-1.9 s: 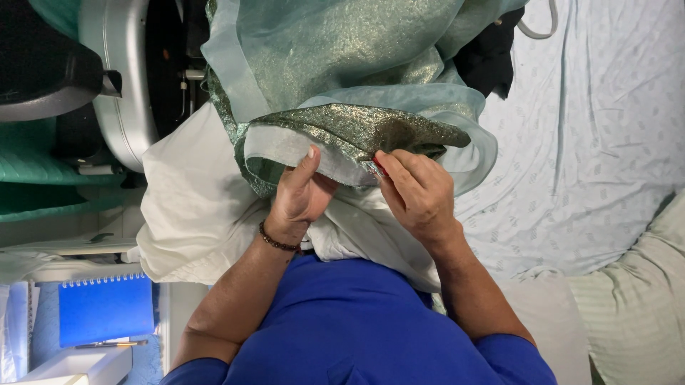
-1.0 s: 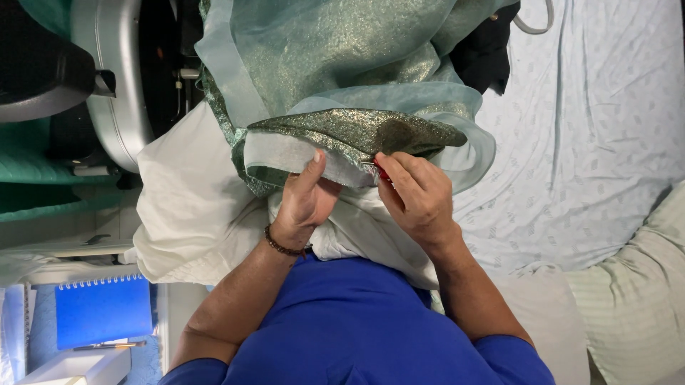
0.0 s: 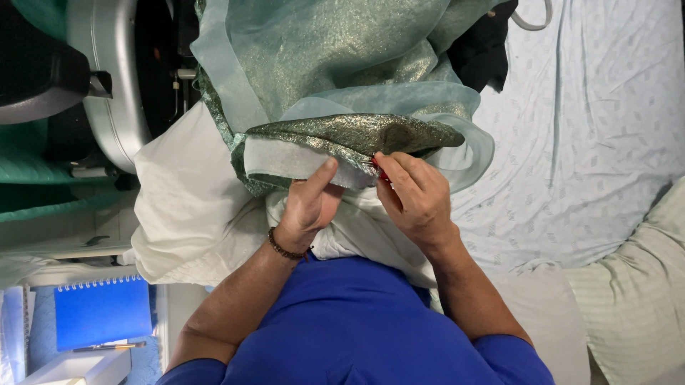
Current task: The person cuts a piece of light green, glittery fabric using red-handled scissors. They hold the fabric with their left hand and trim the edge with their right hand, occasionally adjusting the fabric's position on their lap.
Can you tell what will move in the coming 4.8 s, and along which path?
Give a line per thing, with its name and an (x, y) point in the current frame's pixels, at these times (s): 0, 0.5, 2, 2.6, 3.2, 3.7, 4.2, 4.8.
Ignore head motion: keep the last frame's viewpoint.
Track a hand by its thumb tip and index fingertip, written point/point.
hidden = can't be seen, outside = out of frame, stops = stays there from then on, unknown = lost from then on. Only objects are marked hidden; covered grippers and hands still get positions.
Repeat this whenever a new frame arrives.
left hand: (329, 177)/(326, 161) (345, 186)/(340, 169) (351, 179)/(347, 172) (353, 185)/(350, 174) (355, 177)/(353, 185) (360, 182)/(358, 172) (359, 185)/(359, 174) (361, 187)/(367, 175)

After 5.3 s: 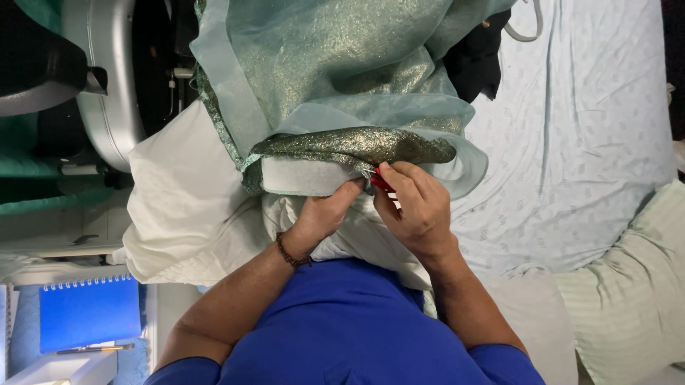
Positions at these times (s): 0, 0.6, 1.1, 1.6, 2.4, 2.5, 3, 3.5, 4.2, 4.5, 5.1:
red-handled scissors: (379, 180) (374, 181) (378, 182) (376, 181) (375, 181) (375, 181) (418, 187) (407, 177) (392, 183) (369, 183) (437, 175)
small green fabric scrap: hidden hidden hidden hidden hidden hidden hidden hidden hidden (344, 184) (399, 196)
left hand: (355, 186)/(370, 167) (359, 186)/(369, 170) (368, 181)/(364, 169) (368, 184)/(364, 171) (363, 179)/(360, 169) (364, 185)/(360, 167) (349, 165)/(348, 156) (344, 156)/(355, 140) (337, 106)/(352, 100) (345, 92)/(358, 85) (339, 96)/(353, 88)
right hand: (377, 177)/(381, 162) (375, 179)/(375, 167) (376, 178)/(379, 165) (370, 180)/(375, 165) (373, 179)/(374, 166) (373, 179)/(374, 164) (388, 177)/(395, 165) (373, 171)/(376, 171) (381, 192)/(374, 182) (369, 192)/(355, 175) (413, 187)/(417, 180)

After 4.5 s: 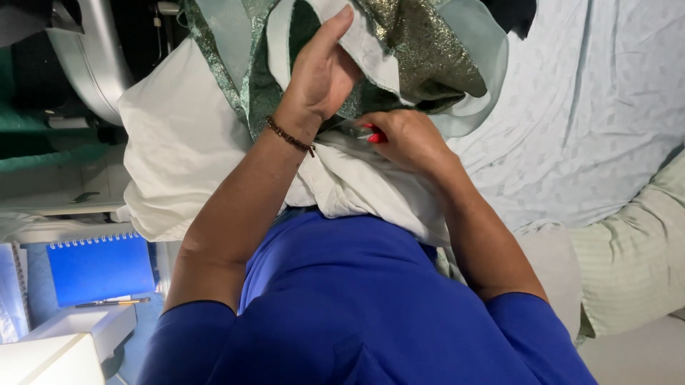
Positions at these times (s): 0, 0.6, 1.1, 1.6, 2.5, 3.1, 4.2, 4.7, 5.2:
light green glittery fabric: (348, 27) (352, 36) (403, 25) (357, 19) (358, 16) (362, 17) outside outside outside
red-handled scissors: (374, 134) (451, 122) (552, 160) (550, 149) (490, 134) (439, 132) (409, 89) (435, 102) (461, 103)
small green fabric scrap: (349, 127) (416, 135) (547, 161) (523, 158) stops
left hand: (350, 15)/(366, 6) (343, 20)/(360, 10) (339, 24)/(360, 27) (315, 60)/(338, 48) (316, 71)/(352, 57) (298, 66)/(340, 51) (299, 37)/(327, 36) (334, 51)/(362, 55) (364, 50)/(401, 43)
right hand: (373, 144)/(358, 125) (423, 135)/(427, 128) (530, 162)/(529, 163) (525, 136)/(534, 143) (463, 115)/(466, 116) (417, 121)/(426, 101) (388, 96)/(404, 55) (429, 104)/(452, 58) (452, 102)/(479, 74)

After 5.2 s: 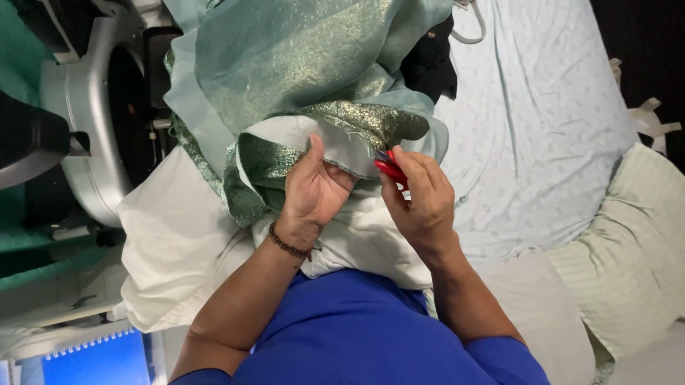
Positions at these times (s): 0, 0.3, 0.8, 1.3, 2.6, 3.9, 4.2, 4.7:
light green glittery fabric: (303, 98) (308, 102) (309, 105) (306, 105) (306, 112) (296, 113) stops
red-handled scissors: (390, 168) (393, 171) (393, 175) (393, 182) (389, 187) (381, 187) stops
left hand: (312, 137)/(341, 127) (321, 149)/(348, 140) (324, 153)/(350, 147) (334, 160)/(348, 154) (339, 162)/(345, 156) (332, 161)/(342, 160) (338, 163)/(343, 158) (340, 164)/(344, 163)
right hand: (385, 168)/(395, 146) (386, 169)/(396, 150) (385, 172)/(394, 156) (387, 180)/(398, 161) (384, 183)/(388, 167) (382, 186)/(381, 169) (384, 185)/(385, 168) (380, 184)/(378, 169)

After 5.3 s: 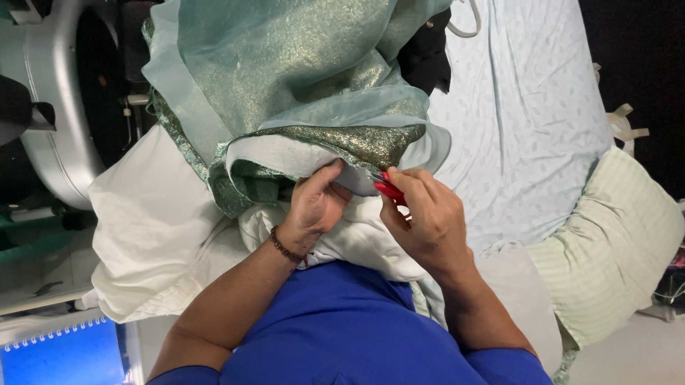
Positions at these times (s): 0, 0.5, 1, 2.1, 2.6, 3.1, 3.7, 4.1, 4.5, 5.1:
red-handled scissors: (389, 188) (386, 186) (384, 189) (370, 185) (369, 186) (363, 182) (380, 186) (386, 188) (388, 187) (383, 177)
left hand: (337, 158)/(342, 159) (336, 160)/(341, 160) (334, 162)/(339, 162) (339, 166)/(343, 162) (336, 166)/(341, 164) (339, 165)/(343, 160) (333, 163)/(340, 160) (329, 157)/(337, 158) (322, 157)/(338, 157) (293, 140)/(320, 138)
right hand: (389, 186)/(388, 170) (385, 184)/(385, 169) (384, 186)/(381, 170) (374, 187)/(371, 170) (374, 186)/(368, 171) (367, 183)/(364, 168) (382, 185)/(381, 170) (386, 188)/(386, 173) (383, 185)/(384, 170) (376, 177)/(386, 157)

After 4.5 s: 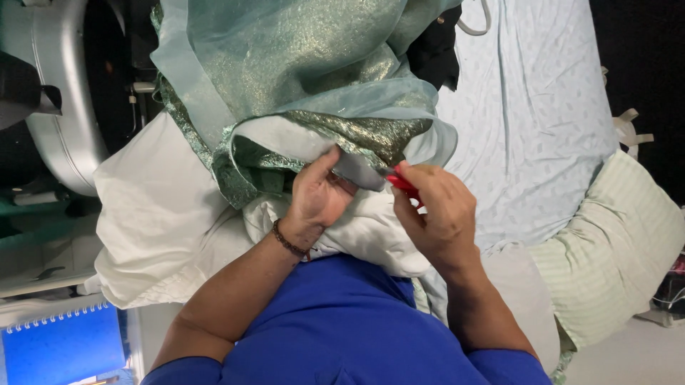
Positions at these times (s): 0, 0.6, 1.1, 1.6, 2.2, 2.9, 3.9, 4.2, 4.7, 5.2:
light green glittery fabric: (303, 95) (310, 87) (311, 88) (306, 89) (306, 90) (306, 91) (299, 78) stops
red-handled scissors: (401, 182) (396, 172) (390, 170) (387, 170) (390, 171) (388, 170) (368, 166) (359, 159) (338, 157) (349, 155)
left hand: (332, 151)/(348, 151) (306, 132)/(333, 131) (309, 135)/(335, 134) (309, 137)/(335, 137) (312, 138)/(339, 138) (318, 137)/(343, 139) (309, 127)/(335, 120) (303, 120)/(335, 113) (303, 117)/(343, 137) (298, 109)/(348, 114)
right hand: (396, 180)/(399, 164) (388, 171)/(401, 151) (382, 169)/(392, 152) (383, 169)/(389, 153) (386, 170)/(392, 154) (386, 170)/(391, 154) (360, 154)/(356, 142) (346, 147)/(342, 144) (325, 151)/(324, 147) (328, 147)/(326, 152)

